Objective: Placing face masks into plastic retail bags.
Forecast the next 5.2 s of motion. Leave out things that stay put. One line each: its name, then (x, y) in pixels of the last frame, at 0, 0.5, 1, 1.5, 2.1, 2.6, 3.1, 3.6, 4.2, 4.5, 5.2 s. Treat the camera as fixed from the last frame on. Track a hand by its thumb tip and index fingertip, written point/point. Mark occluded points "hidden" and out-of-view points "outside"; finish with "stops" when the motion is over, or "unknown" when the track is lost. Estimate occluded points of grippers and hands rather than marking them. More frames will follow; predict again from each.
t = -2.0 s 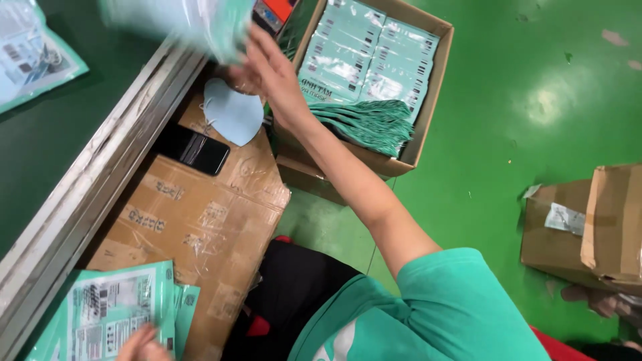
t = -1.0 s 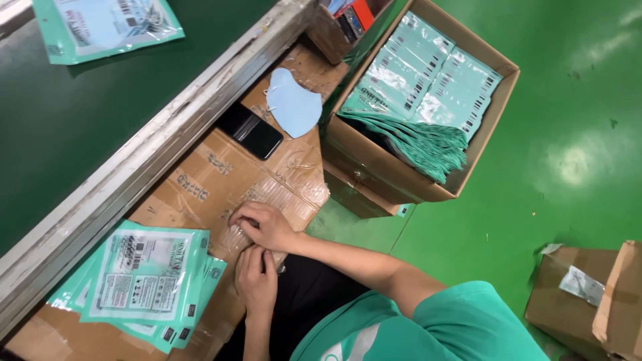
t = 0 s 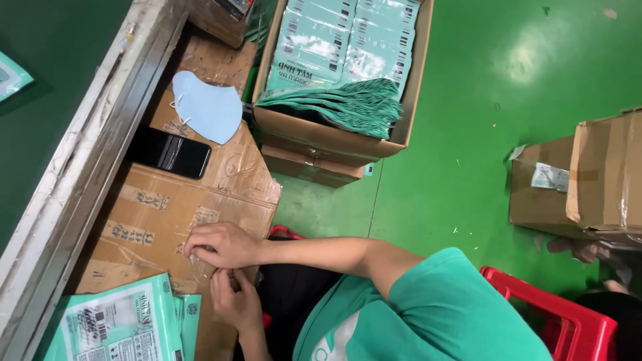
stack of blue face masks: hidden outside outside outside outside (108, 340) (128, 315) (126, 301) outside outside (114, 334)
teal plastic retail bag: (118, 326) (118, 326) (118, 326) (118, 326) (118, 326) (118, 326) (118, 326) (99, 335) (91, 333) (94, 292) (119, 309)
right hand: (195, 252)/(190, 253) (202, 235)/(193, 236) (181, 253)/(178, 256) (176, 246)/(165, 245) (192, 270)/(147, 224) (198, 257)/(148, 192) (196, 248)/(164, 204) (172, 215)/(157, 199) (162, 297)/(156, 288) (159, 278)/(151, 272) (201, 275)/(190, 273)

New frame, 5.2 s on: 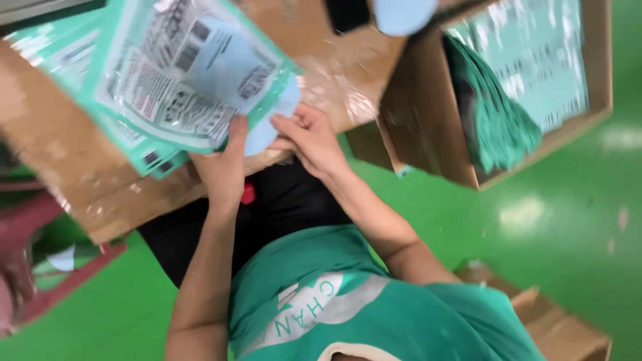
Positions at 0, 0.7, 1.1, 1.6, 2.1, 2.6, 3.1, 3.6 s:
stack of blue face masks: (244, 85) (237, 79) (273, 135) (279, 150) (269, 172) (276, 178) (278, 168) hidden
teal plastic retail bag: (186, 70) (237, 78) (296, 129) (284, 140) (280, 166) (295, 171) (294, 159) outside
left hand: (239, 119)/(223, 108) (311, 171)/(312, 164) (272, 138)/(277, 124) (195, 135)/(202, 131) (241, 161)/(238, 161) (275, 160)/(272, 157) (235, 146)/(233, 138) (256, 144)/(257, 127)
right hand: (281, 121)/(271, 110) (293, 120)/(289, 112) (295, 133)/(297, 113) (310, 104)/(310, 104) (293, 151)/(300, 144) (295, 167)/(299, 158) (316, 152)/(304, 129) outside

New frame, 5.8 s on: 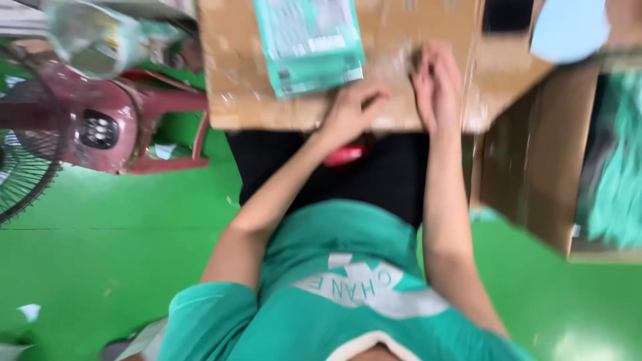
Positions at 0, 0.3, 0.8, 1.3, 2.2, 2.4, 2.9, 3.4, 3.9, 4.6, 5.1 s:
stack of blue face masks: hidden hidden outside outside (433, 87) (435, 89) (446, 70) (348, 83) (377, 102) (376, 66) (384, 114)
teal plastic retail bag: (309, 35) (309, 35) (309, 35) (309, 35) (309, 35) (309, 35) (292, 55) (297, 28) (351, 46) (336, 30) (382, 104)
left hand: (381, 102)/(383, 95) outside unknown
right hand: (439, 63)/(433, 47) (434, 66)/(428, 51) (434, 80)/(427, 67) (437, 79)/(449, 53) (410, 107)/(484, 48) (419, 111)/(465, 67) (463, 85)/(484, 61) (359, 77)/(369, 47) (382, 84)/(389, 78) (383, 109)/(373, 98) (390, 123)/(403, 103)

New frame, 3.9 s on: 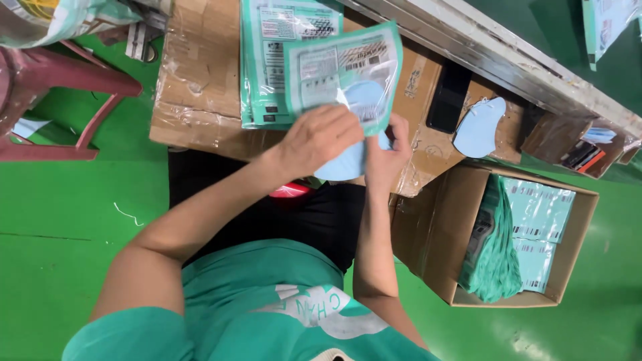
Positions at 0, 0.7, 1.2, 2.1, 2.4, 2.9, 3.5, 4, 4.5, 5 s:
stack of blue face masks: (353, 135) (360, 105) (369, 149) (350, 172) (351, 173) (345, 190) (312, 180) (410, 165) hidden hidden
teal plastic retail bag: (341, 80) (336, 63) (372, 144) (360, 166) (369, 167) (419, 196) (391, 189) (440, 169) hidden hidden
left hand: (347, 134)/(351, 129) (340, 120)/(334, 108) (374, 163)/(386, 140) (353, 145)/(350, 140) (355, 170)/(362, 158) (372, 185)/(376, 176) (337, 143)/(337, 145) (364, 143)/(375, 129) (369, 186)/(376, 177) (343, 169)/(345, 167)
right hand: (370, 123)/(378, 120) (365, 145)/(358, 133) (374, 159)/(390, 145) (388, 167)/(390, 172) (377, 179)/(385, 175) (382, 193)/(388, 187) (384, 198)/(392, 192) (474, 196)/(464, 197) (412, 131)/(407, 126) (367, 122)/(362, 118)

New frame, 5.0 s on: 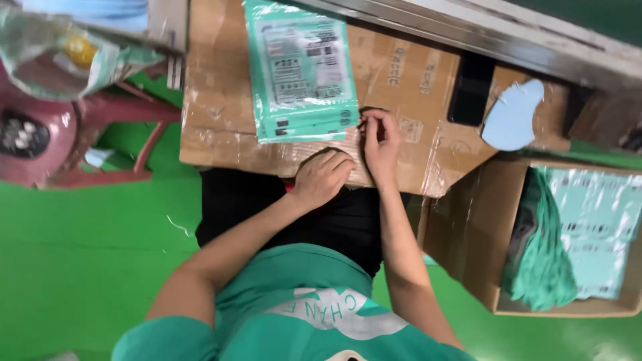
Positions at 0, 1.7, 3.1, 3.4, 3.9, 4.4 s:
stack of blue face masks: hidden hidden (418, 141) (418, 137) (420, 123) (332, 109)
teal plastic retail bag: (301, 68) (301, 68) (301, 68) (301, 68) (301, 68) (298, 45)
left hand: (349, 169)/(351, 166) outside (398, 158)/(399, 85) (395, 154)/(400, 90) (340, 129)/(349, 114) (314, 95)/(318, 78)
right hand: (370, 118)/(364, 115) (371, 112)/(371, 96) (405, 150)/(475, 117) (398, 153)/(461, 111) (433, 137)/(446, 122) (354, 106)/(358, 89)

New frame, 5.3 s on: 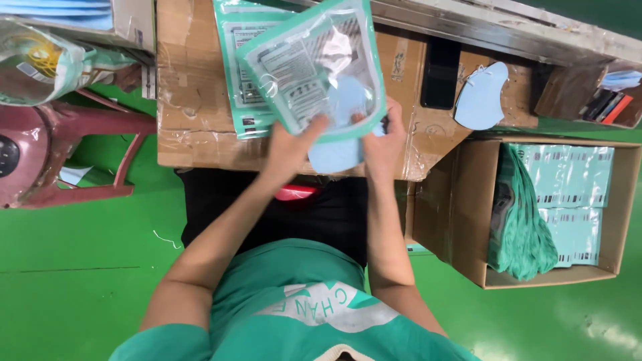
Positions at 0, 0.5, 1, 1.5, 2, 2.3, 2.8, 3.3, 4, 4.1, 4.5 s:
stack of blue face masks: (343, 125) (364, 88) (347, 142) (353, 174) (355, 160) (354, 171) (345, 183) (351, 184) hidden hidden hidden
teal plastic retail bag: (316, 70) (345, 87) (355, 139) (357, 161) (358, 155) (356, 165) (345, 176) (353, 183) hidden hidden hidden
left hand: (324, 122)/(321, 107) (350, 148)/(350, 139) (362, 145)/(365, 128) (332, 126)/(331, 117) (342, 139)/(345, 138) (355, 157)/(355, 155) (348, 164)/(346, 159) (348, 150)/(353, 139) (360, 172)/(364, 166) (358, 169)/(362, 167) (364, 170)/(368, 169)
right hand: (354, 116)/(369, 101) (367, 131)/(359, 127) (375, 146)/(382, 137) (407, 141)/(409, 138) (381, 162)/(387, 156) (371, 171)/(374, 166) (364, 177)/(371, 165) (389, 181)/(385, 169) (384, 126)/(377, 120) (381, 129)/(374, 123) (382, 136)/(379, 132)

